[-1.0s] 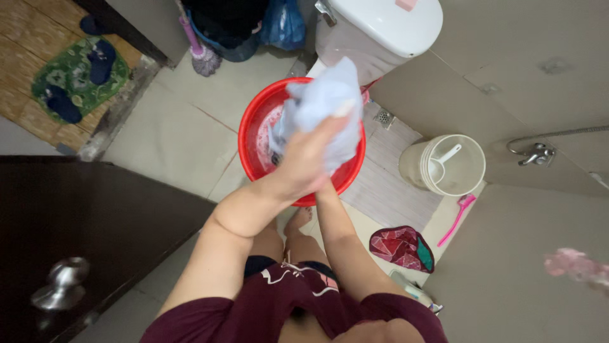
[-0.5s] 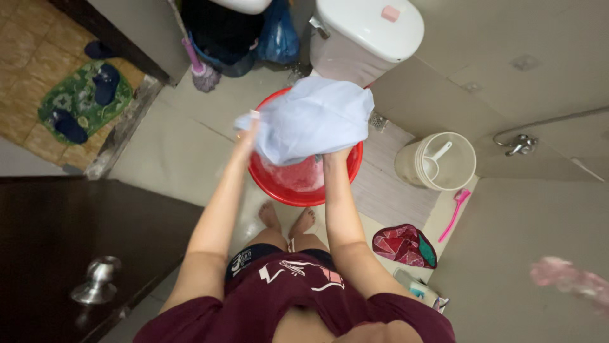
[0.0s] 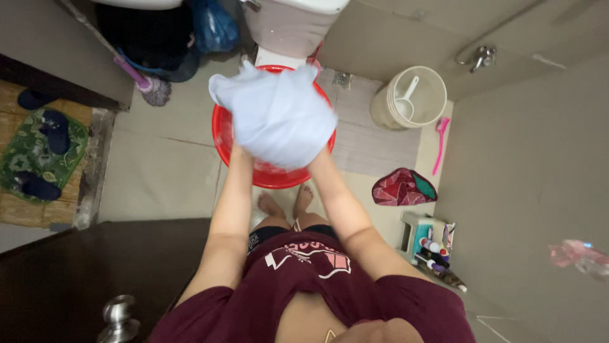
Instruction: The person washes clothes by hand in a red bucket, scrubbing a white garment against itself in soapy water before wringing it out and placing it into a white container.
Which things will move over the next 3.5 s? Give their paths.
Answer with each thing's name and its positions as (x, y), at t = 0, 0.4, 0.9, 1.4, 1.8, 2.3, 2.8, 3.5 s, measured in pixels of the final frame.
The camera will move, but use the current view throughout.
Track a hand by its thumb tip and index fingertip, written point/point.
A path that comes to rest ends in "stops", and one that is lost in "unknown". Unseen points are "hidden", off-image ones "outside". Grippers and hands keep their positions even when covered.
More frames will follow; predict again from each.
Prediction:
pale blue-white garment: (276, 114) (309, 109) (274, 108) (269, 100) (277, 108) (289, 106) (364, 118) (468, 139)
left hand: (248, 106)/(259, 103) (274, 106)/(278, 103) (219, 132)/(253, 117) (247, 101)/(259, 91) (257, 111)/(269, 101) (255, 91)/(277, 85) (335, 95)/(336, 104) (398, 109)/(389, 108)
right hand: (302, 105)/(295, 93) (291, 113)/(281, 99) (304, 78)/(291, 64) (305, 91)/(288, 77) (305, 98)/(286, 86) (323, 111)/(307, 97) (400, 131)/(392, 115) (493, 149)/(484, 134)

